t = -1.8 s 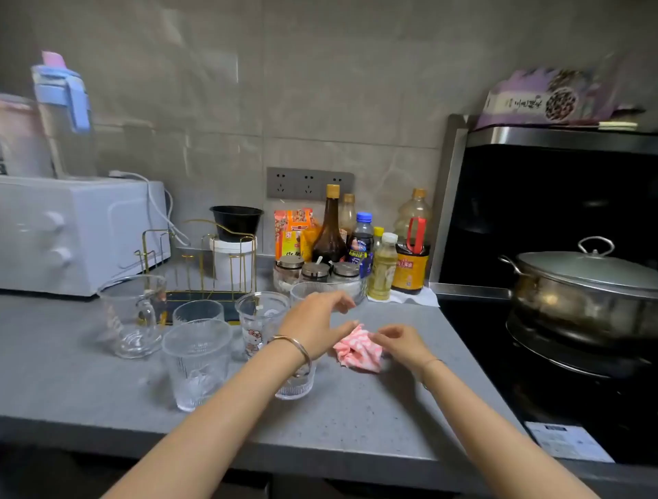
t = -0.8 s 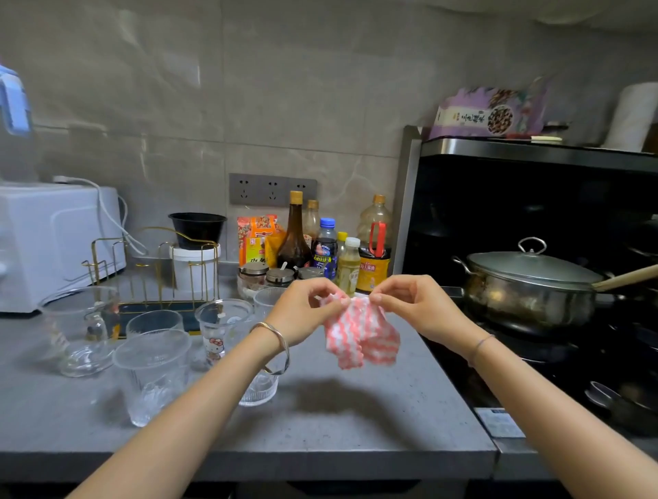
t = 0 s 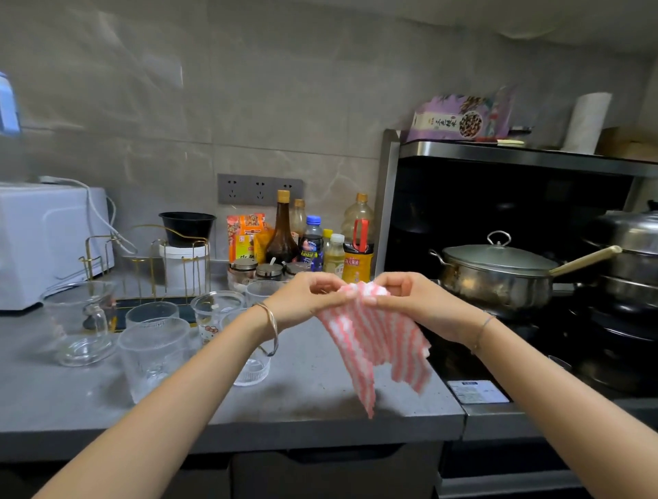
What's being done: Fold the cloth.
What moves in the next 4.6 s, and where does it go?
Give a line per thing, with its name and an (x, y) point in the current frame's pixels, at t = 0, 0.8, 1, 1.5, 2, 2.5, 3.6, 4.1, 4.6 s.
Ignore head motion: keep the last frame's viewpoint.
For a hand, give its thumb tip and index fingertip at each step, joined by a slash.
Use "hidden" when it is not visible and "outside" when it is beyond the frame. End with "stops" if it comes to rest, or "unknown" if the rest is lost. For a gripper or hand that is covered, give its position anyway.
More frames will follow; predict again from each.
pink and white striped cloth: (372, 337) (363, 350) (349, 331) (371, 313) (367, 355) (356, 360) (359, 364) (353, 311) (363, 367)
left hand: (356, 291)/(356, 296) (382, 289)/(379, 297) (366, 274)/(363, 285) (341, 298)/(345, 294) (328, 340)/(334, 338) (339, 360)/(342, 357) (353, 398)/(343, 383) (345, 271)/(348, 273) (346, 363)/(343, 367)
right hand: (364, 301)/(363, 302) (381, 297)/(373, 307) (370, 331)/(361, 334) (401, 312)/(390, 317) (394, 337)/(392, 340) (372, 369)/(367, 370) (367, 366)/(372, 371) (384, 275)/(376, 276) (389, 365)/(384, 371)

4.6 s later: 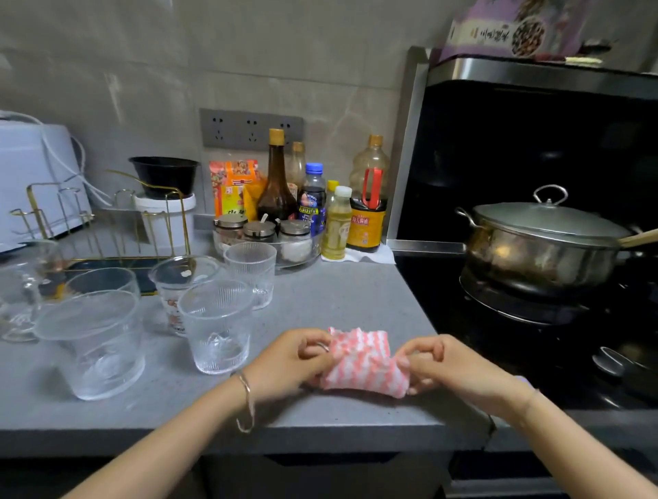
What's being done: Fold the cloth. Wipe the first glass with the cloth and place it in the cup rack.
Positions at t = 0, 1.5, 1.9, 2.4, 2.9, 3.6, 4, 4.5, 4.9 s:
pink and white striped cloth: (362, 363) (359, 350) (347, 347) (277, 314) (289, 299) (298, 245) (240, 290) (248, 250) (278, 213)
clear ribbed glass: (218, 326) (218, 326) (218, 326) (218, 326) (210, 331) (259, 285) (240, 240) (235, 257) (261, 267)
left hand: (341, 355)/(337, 361) (356, 372)/(359, 348) (346, 312)/(346, 312) (268, 270)/(269, 264) (237, 325)/(195, 280) (264, 274)/(279, 273) (210, 223)/(269, 234) (224, 231)/(273, 230) (239, 244)/(283, 242)
right hand: (396, 363)/(389, 367) (375, 367)/(368, 355) (363, 321)/(358, 321) (295, 293)/(282, 287) (302, 276)/(283, 285) (291, 239)/(279, 211) (227, 314)/(208, 260) (225, 272)/(218, 216) (279, 216)/(282, 160)

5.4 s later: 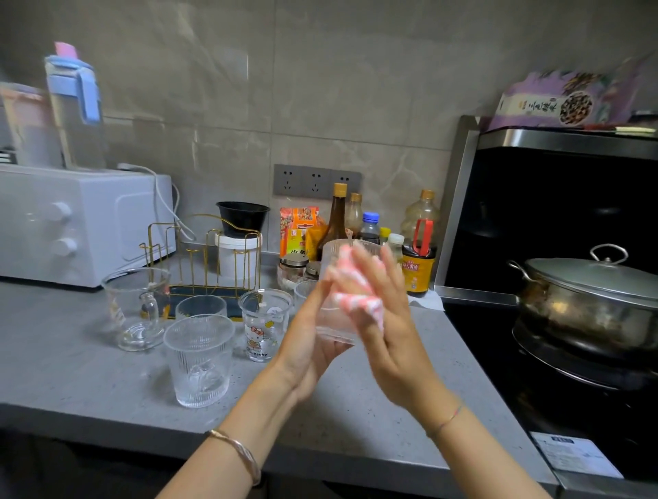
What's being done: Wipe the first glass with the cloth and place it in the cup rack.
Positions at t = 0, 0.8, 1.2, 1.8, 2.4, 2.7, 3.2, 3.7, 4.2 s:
pink and white striped cloth: (357, 285) (384, 262) (336, 332) (377, 284) (382, 271) (346, 327) (376, 282) (364, 294) (338, 350)
clear ribbed glass: (347, 292) (353, 317) (336, 303) (350, 322) (357, 321) (346, 307) (352, 323) (343, 321) (340, 308)
left hand: (341, 273)/(368, 281) (331, 290)/(368, 300) (321, 278)/(362, 298) (348, 298)/(374, 304) (344, 295)/(381, 310) (337, 285)/(368, 296) (347, 293)/(377, 305) (332, 293)/(365, 301) (325, 283)/(368, 312)
right hand: (358, 294)/(336, 253) (385, 267)/(381, 223) (332, 347)/(313, 301) (374, 296)/(373, 246) (384, 278)/(377, 238) (345, 345)/(329, 296) (375, 293)/(379, 241) (362, 304)/(356, 255) (337, 366)/(315, 325)

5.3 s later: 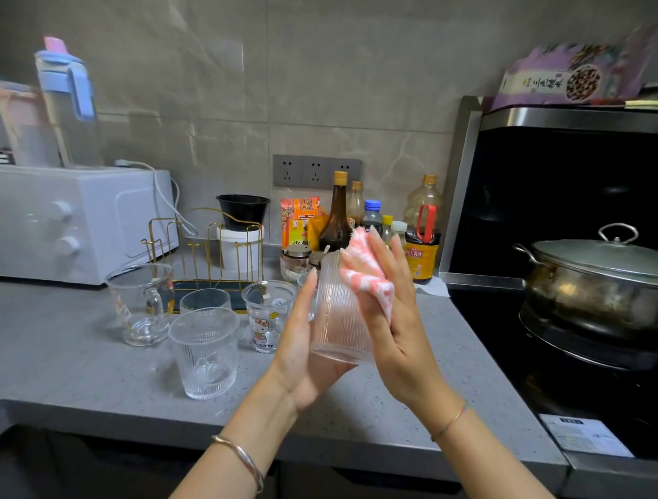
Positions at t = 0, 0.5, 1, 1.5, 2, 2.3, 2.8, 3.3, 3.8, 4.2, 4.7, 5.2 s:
pink and white striped cloth: (366, 271) (354, 291) (335, 326) (372, 258) (398, 273) (379, 276) (369, 326) (370, 319) (365, 320) (364, 309) (362, 326) (361, 326)
clear ribbed glass: (343, 308) (341, 297) (330, 294) (348, 311) (335, 312) (348, 328) (348, 348) (362, 320) (359, 322) (352, 312) (360, 326) (359, 327)
left hand: (320, 274)/(369, 289) (323, 270)/(368, 283) (295, 266)/(355, 287) (330, 277)/(372, 291) (320, 284)/(362, 298) (337, 306)/(375, 310) (351, 306)/(379, 325) (329, 281)/(366, 307) (338, 293)/(340, 302) (331, 281)/(336, 286) (326, 276)/(343, 284) (344, 295)/(343, 296)
right hand: (366, 281)/(373, 229) (352, 301)/(326, 273) (334, 341)/(320, 288) (371, 267)/(371, 221) (407, 261)/(387, 238) (368, 236)/(390, 290) (370, 344)/(355, 335) (366, 340)/(356, 320) (359, 343)/(342, 308) (364, 340)/(343, 296) (351, 347)/(344, 319) (354, 334)/(332, 307)

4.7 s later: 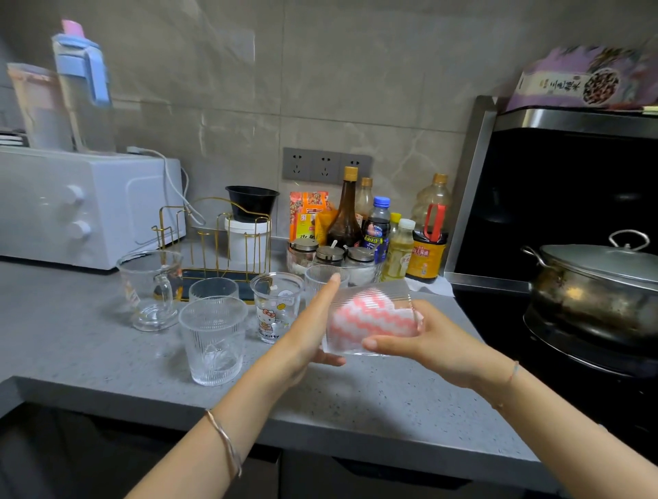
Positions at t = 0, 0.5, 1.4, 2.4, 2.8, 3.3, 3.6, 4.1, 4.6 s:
pink and white striped cloth: (372, 319) (372, 319) (371, 315) (371, 309) (375, 305) (378, 305) (380, 310) stops
left hand: (337, 269)/(353, 278) (355, 288)/(354, 290) (344, 269)/(351, 279) (362, 276)/(347, 268) (359, 291)/(356, 259) (357, 280)/(349, 272) (369, 302)/(360, 264) (340, 271)/(357, 287) (360, 293)/(358, 260)
right hand: (360, 339)/(355, 311) (365, 327)/(343, 300) (359, 353)/(355, 315) (357, 344)/(353, 307) (362, 320)/(357, 288) (361, 334)/(357, 298) (377, 306)/(363, 286) (353, 338)/(351, 313) (375, 303)/(355, 282)

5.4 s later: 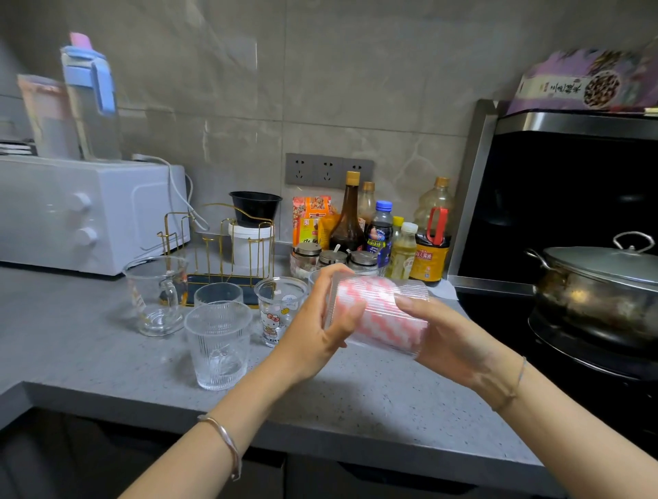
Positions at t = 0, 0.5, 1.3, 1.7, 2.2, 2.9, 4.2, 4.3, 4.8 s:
pink and white striped cloth: (380, 313) (374, 310) (381, 319) (375, 316) (385, 321) (380, 326) (360, 325) (364, 313) (365, 317)
clear ribbed glass: (376, 313) (366, 307) (380, 319) (371, 316) (385, 321) (361, 345) (338, 308) (341, 305) (346, 301)
left hand: (366, 299)/(357, 266) (338, 273)/(366, 298) (359, 285)/(356, 261) (354, 279)/(357, 294) (380, 326)/(368, 281) (359, 299)/(381, 323) (319, 282)/(372, 331) (326, 280)/(380, 326) (327, 293)/(364, 320)
right hand: (390, 300)/(360, 288) (358, 335)/(351, 317) (375, 312)/(361, 305) (363, 350)/(355, 326) (382, 317)/(368, 307) (381, 294)/(370, 317) (339, 366)/(323, 333) (342, 356)/(328, 321) (341, 359)/(327, 326)

